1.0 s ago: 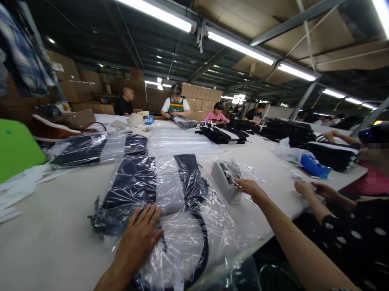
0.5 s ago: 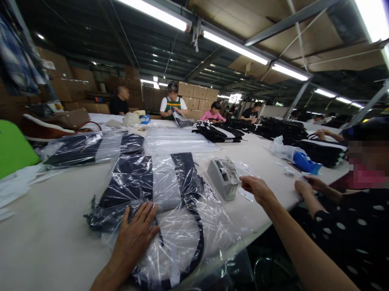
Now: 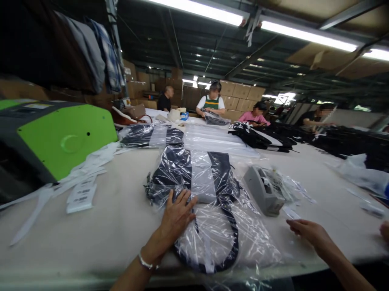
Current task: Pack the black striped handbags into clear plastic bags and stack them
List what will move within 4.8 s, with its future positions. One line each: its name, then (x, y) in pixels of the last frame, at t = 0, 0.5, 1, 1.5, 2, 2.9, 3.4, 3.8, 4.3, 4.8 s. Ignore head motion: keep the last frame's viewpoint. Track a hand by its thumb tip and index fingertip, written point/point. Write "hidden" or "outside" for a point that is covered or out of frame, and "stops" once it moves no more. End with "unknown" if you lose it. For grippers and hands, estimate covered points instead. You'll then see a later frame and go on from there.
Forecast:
black striped handbag in clear plastic bag: (196, 190) (196, 190) (196, 190) (196, 190) (195, 188) (198, 179) (199, 183) (199, 188) stops
strip of clear tape: (291, 214) (198, 194) (199, 196) hidden hidden hidden hidden hidden hidden hidden
left hand: (196, 213)/(199, 196) (197, 214)/(199, 197) (197, 213)/(198, 198) (198, 214)/(200, 198) (151, 180)/(146, 177) (189, 186)/(195, 181) (158, 251)/(172, 233) (176, 254)/(185, 236) (199, 245)/(199, 226) (194, 235)/(198, 226)
right hand: (285, 216)/(290, 223) (198, 189)/(203, 195) (202, 193)/(210, 191) (199, 192)/(209, 173) (231, 184)/(239, 179) (256, 249)/(247, 226) outside/(233, 284) outside outside outside

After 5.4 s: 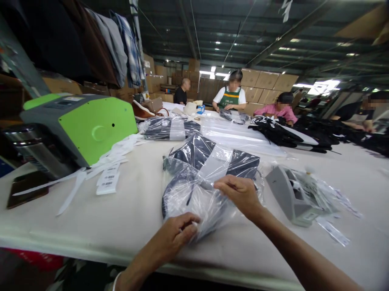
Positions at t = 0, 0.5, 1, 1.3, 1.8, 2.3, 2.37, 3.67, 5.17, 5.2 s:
strip of clear tape: hidden hidden hidden hidden hidden hidden (320, 203) (242, 192) hidden hidden
left hand: (196, 228)/(201, 224) (184, 228)/(192, 202) (198, 174)/(200, 173) (198, 175)/(199, 177) stops
right hand: (215, 184)/(217, 190) (199, 179)/(203, 180) (197, 179)/(200, 167) (197, 179)/(199, 167) (242, 198)/(238, 191) (327, 198)/(327, 205) (320, 198)/(320, 206) (243, 191)/(245, 197) (306, 194)/(308, 202) (305, 193)/(307, 201)

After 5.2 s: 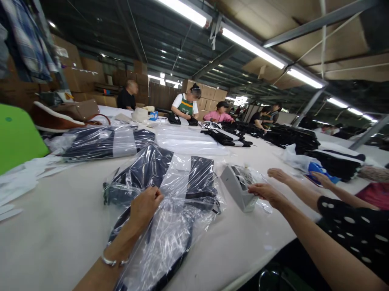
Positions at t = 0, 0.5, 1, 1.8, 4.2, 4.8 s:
black striped handbag in clear plastic bag: (165, 197) (166, 197) (166, 197) (165, 197) (169, 189) (173, 194)
strip of clear tape: (247, 189) (261, 192) (221, 191) (156, 190) hidden hidden
left hand: (160, 194)/(159, 199) (161, 194)/(159, 198) (160, 194)/(159, 198) (147, 185)/(150, 186) (115, 179)/(110, 182) (129, 179)/(127, 182)
right hand: (248, 186)/(250, 191) (261, 191)/(267, 194) unknown

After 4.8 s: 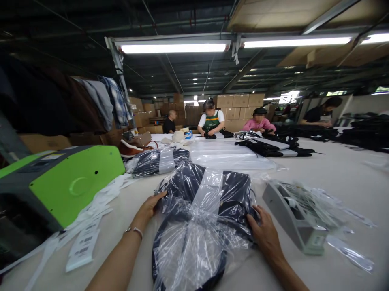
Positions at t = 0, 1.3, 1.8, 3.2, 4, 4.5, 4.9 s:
black striped handbag in clear plastic bag: (204, 212) (182, 209) (184, 201) (183, 209) (187, 218) stops
left hand: (168, 193)/(167, 196) (155, 184)/(157, 179) (232, 222)/(227, 212) (227, 228)/(229, 223) (237, 240)/(242, 239) (228, 242)/(229, 230) (232, 238)/(237, 244)
right hand: (249, 214)/(252, 206) (253, 210)/(250, 215) (243, 218)/(241, 211) (241, 227)/(237, 225) (238, 238)/(233, 229) (243, 236)/(237, 232) (234, 242)/(236, 236)

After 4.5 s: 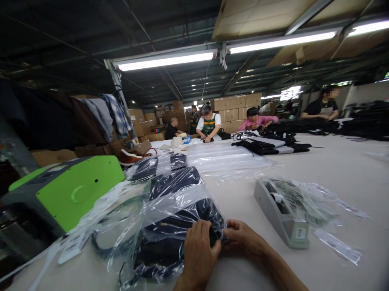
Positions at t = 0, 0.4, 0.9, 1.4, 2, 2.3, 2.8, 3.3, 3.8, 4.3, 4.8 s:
black striped handbag in clear plastic bag: (173, 217) (173, 219) (172, 221) (171, 219) (167, 219) (164, 219) (165, 218) (161, 224) (158, 224) (156, 225) (158, 227)
left hand: (212, 239)/(213, 227) (215, 235)/(218, 239) (218, 237)/(221, 239) (214, 247)/(209, 230) (208, 239)/(209, 241) (203, 251)/(209, 238) (200, 287)/(204, 287) (203, 267)/(197, 256) (213, 268)/(204, 257) (212, 260)/(207, 252) (206, 264)/(203, 255)
right hand: (223, 231)/(221, 229) (216, 238)/(220, 233) (216, 237)/(221, 233) (222, 238)/(215, 237) (207, 244)/(210, 240) (207, 233)/(208, 241) (203, 232)/(208, 237) (209, 228)/(214, 235) (196, 240)/(202, 242) (188, 250)/(190, 235) (194, 251)/(195, 242)

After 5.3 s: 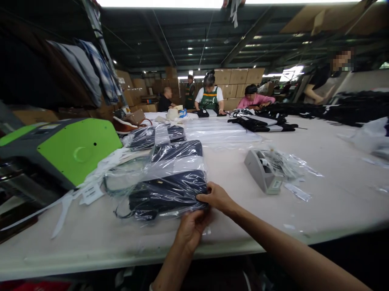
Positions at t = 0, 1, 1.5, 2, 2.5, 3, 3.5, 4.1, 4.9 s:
strip of clear tape: hidden hidden hidden hidden hidden hidden hidden (268, 168) (283, 194)
left hand: (204, 209)/(202, 202) (201, 216)/(201, 202) (199, 197)/(203, 194) (200, 195)/(203, 194) (197, 191)/(201, 188) stops
right hand: (198, 197)/(204, 193) (199, 189)/(200, 191) (199, 190)/(199, 192) (194, 174)/(197, 182) (194, 176)/(195, 179) (199, 187)/(200, 191) (214, 181)/(216, 186) (266, 166)/(269, 166) (277, 190)/(282, 195)

